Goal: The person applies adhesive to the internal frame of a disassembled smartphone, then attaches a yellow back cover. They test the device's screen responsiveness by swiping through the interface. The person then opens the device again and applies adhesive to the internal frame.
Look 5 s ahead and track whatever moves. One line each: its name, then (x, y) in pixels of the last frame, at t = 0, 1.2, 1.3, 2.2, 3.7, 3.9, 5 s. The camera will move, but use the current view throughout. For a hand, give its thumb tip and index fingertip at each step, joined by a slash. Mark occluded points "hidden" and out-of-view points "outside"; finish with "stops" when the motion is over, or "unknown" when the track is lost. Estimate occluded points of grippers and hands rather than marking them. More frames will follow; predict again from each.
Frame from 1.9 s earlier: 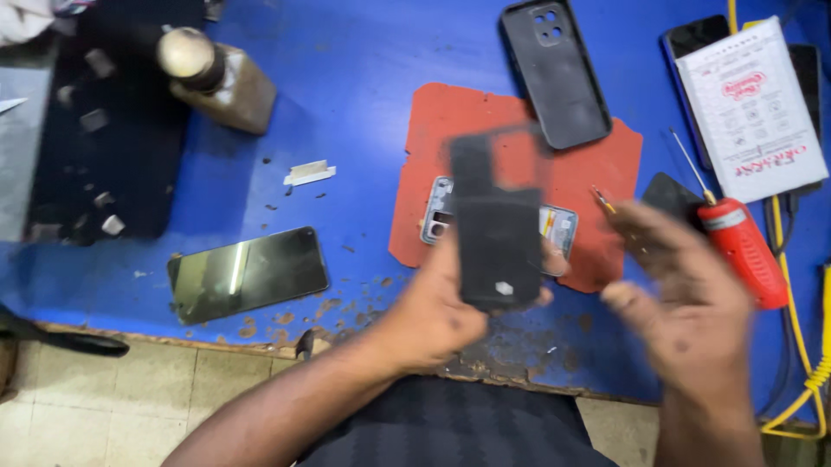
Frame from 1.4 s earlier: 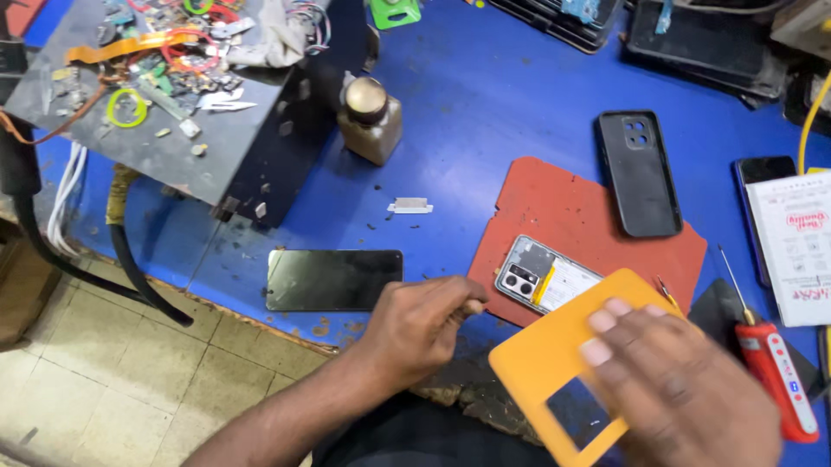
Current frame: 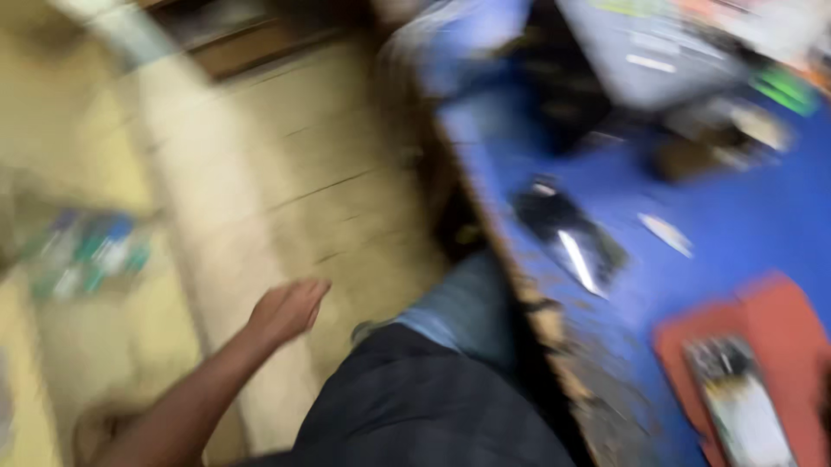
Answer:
black glue tube with yellow label: hidden hidden hidden outside outside outside (745, 446)
right hand: (688, 313)/(706, 272) outside/(702, 444) outside/(666, 466) outside outside outside outside/(769, 433)

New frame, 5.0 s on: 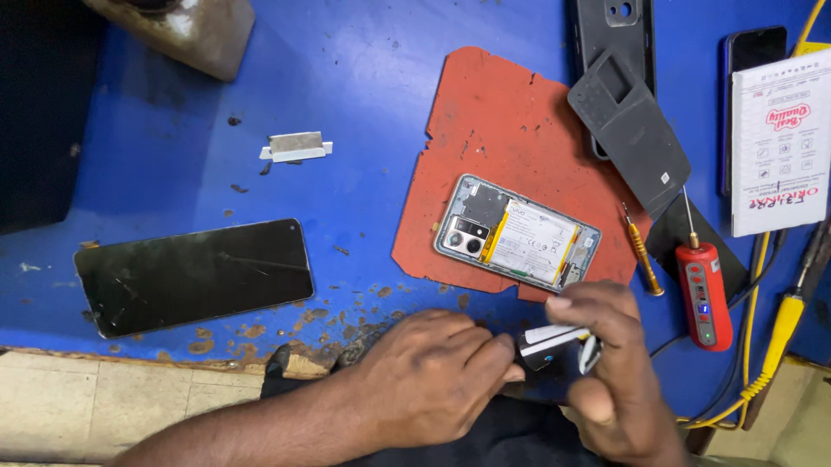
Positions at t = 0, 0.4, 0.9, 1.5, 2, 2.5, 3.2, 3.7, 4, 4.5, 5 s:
black glue tube with yellow label: (556, 345) (567, 345) (597, 239) (487, 220) (493, 201) (502, 184) (535, 196) (556, 204) (570, 211) (588, 220) (607, 228)
left hand: (517, 382)/(500, 354) (504, 362)/(496, 328) (455, 330)/(452, 309) (466, 316)/(441, 310) (465, 317)/(442, 312) (466, 312)/(442, 309) (467, 310)/(446, 299) (462, 308)/(447, 292) stops
right hand: (578, 396)/(575, 308) (546, 369)/(553, 321) (567, 251)/(604, 217) (512, 220)/(483, 197) (523, 198)/(493, 183) (528, 179)/(505, 165) (557, 190)/(537, 176) (582, 200)/(564, 188) (580, 198)/(580, 195) (609, 208)/(598, 202) (634, 219)/(618, 211)

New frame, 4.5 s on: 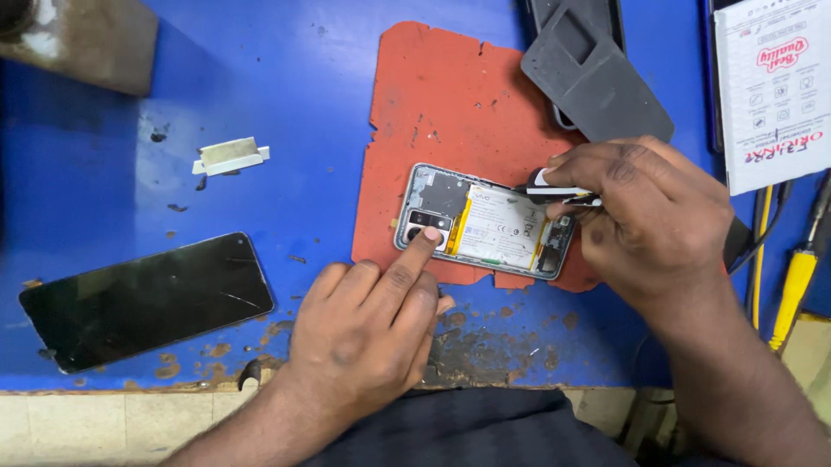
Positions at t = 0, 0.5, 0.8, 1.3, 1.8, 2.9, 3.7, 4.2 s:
black glue tube with yellow label: (561, 191) (585, 197) (599, 202) (625, 211) (637, 220) (621, 267) (598, 286) (570, 282)
right hand: (586, 174)/(567, 170) (617, 182)/(594, 177) (628, 190)/(609, 183) (631, 195)/(635, 197) (644, 204)/(648, 203) (646, 265)/(630, 245) (617, 285)/(606, 265) (586, 282)/(578, 264)

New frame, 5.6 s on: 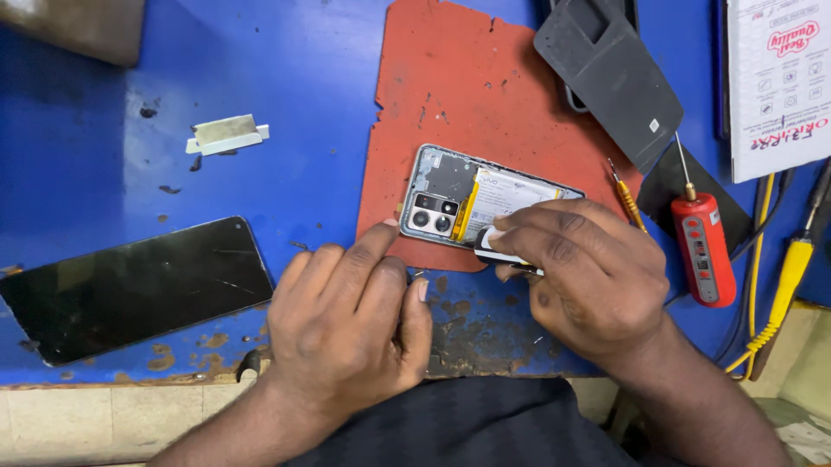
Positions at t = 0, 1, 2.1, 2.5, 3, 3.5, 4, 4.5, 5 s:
black glue tube with yellow label: (504, 253) (443, 240) (449, 177) (473, 158) (550, 247) (550, 264) (545, 264) (574, 296) (372, 136)
small black glue tube cap: hidden hidden hidden hidden (440, 280) (498, 316) (493, 310) (479, 300) hidden
left hand: (415, 283)/(392, 274) (407, 286)/(383, 279) (407, 285)/(381, 283) (390, 278)/(380, 241) (449, 304)/(454, 272) (509, 351)/(521, 315) (504, 340)/(514, 312) (506, 326)/(488, 301) (357, 171)/(333, 132)
right hand: (513, 244)/(504, 229) (445, 224)/(432, 214) (476, 167)/(434, 146) (487, 156)/(466, 141) (583, 278)/(558, 214) (586, 293)/(560, 238) (579, 291)/(554, 237) (542, 315)/(580, 269) (727, 193)/(741, 174)

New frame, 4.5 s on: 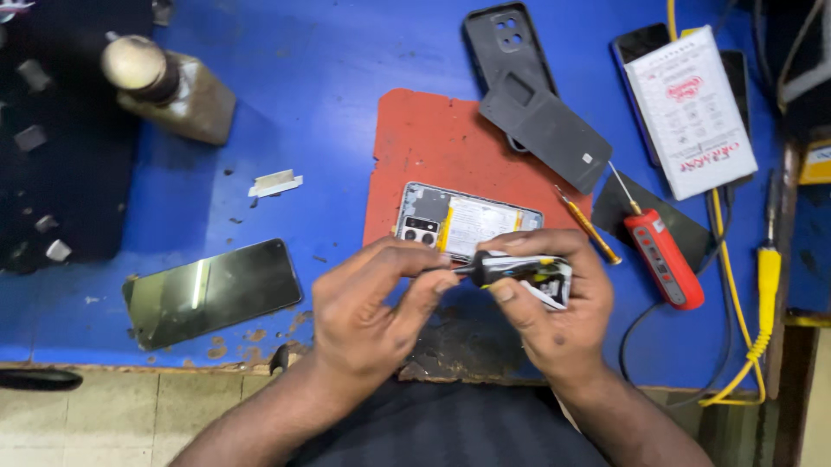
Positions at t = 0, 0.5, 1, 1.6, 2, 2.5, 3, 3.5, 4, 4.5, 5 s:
yellow phone back cover with dark inner side: (545, 128) (545, 128) (557, 104) (498, 258) (491, 251) (499, 219) (476, 234) (476, 236) (471, 238) (469, 238) (482, 243)
black glue tube with yellow label: (522, 272) (364, 184) (299, 116) (307, 133) stops
small black glue tube cap: (444, 269) hidden hidden (241, 159) stops
left hand: (457, 274)/(440, 254) (360, 194)/(345, 173) (291, 149)/(269, 106) (439, 222)/(427, 225) (388, 210)/(405, 192) (355, 199)/(360, 170) (388, 248)/(390, 220) (399, 247)/(400, 223) (410, 248)/(408, 225) (419, 258)/(423, 213) (430, 265)/(442, 199)
right hand: (496, 283)/(517, 248) (633, 197)/(638, 182) (551, 162)/(591, 84) (509, 287)/(495, 254) (507, 270)/(483, 247) (498, 274)/(479, 223) (470, 281)/(449, 242) (470, 280)/(452, 254) (469, 278)/(443, 260) (472, 274)/(442, 258) (498, 288)/(474, 258)

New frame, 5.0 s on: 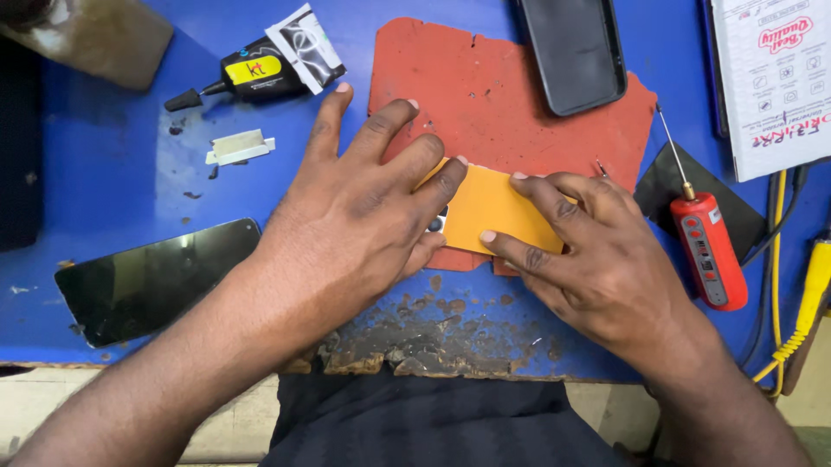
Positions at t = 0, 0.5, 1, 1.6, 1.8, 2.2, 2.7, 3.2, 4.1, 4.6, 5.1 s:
yellow phone back cover with dark inner side: (496, 211) (497, 211) (506, 208) (490, 199) (493, 197) (492, 196) (486, 198) (485, 197) (478, 198) (484, 202) (488, 202)
left hand: (433, 245)/(453, 164) (442, 246)/(470, 170) (472, 255)/(501, 170) (519, 254)/(541, 178) (522, 255)/(545, 178) (534, 257)/(548, 173) (537, 260)/(556, 171) (533, 258)/(559, 172) (524, 258)/(542, 174) (467, 253)/(485, 161) (418, 240)/(436, 144)
right hand: (511, 273)/(488, 239) (509, 273)/(494, 239) (526, 269)/(514, 232) (555, 268)/(555, 232) (555, 270)/(560, 245) (571, 271)/(590, 264) (573, 262)/(593, 244) (570, 245)/(592, 216) (549, 259)/(572, 194) (548, 261)/(563, 200) (557, 268)/(531, 223)

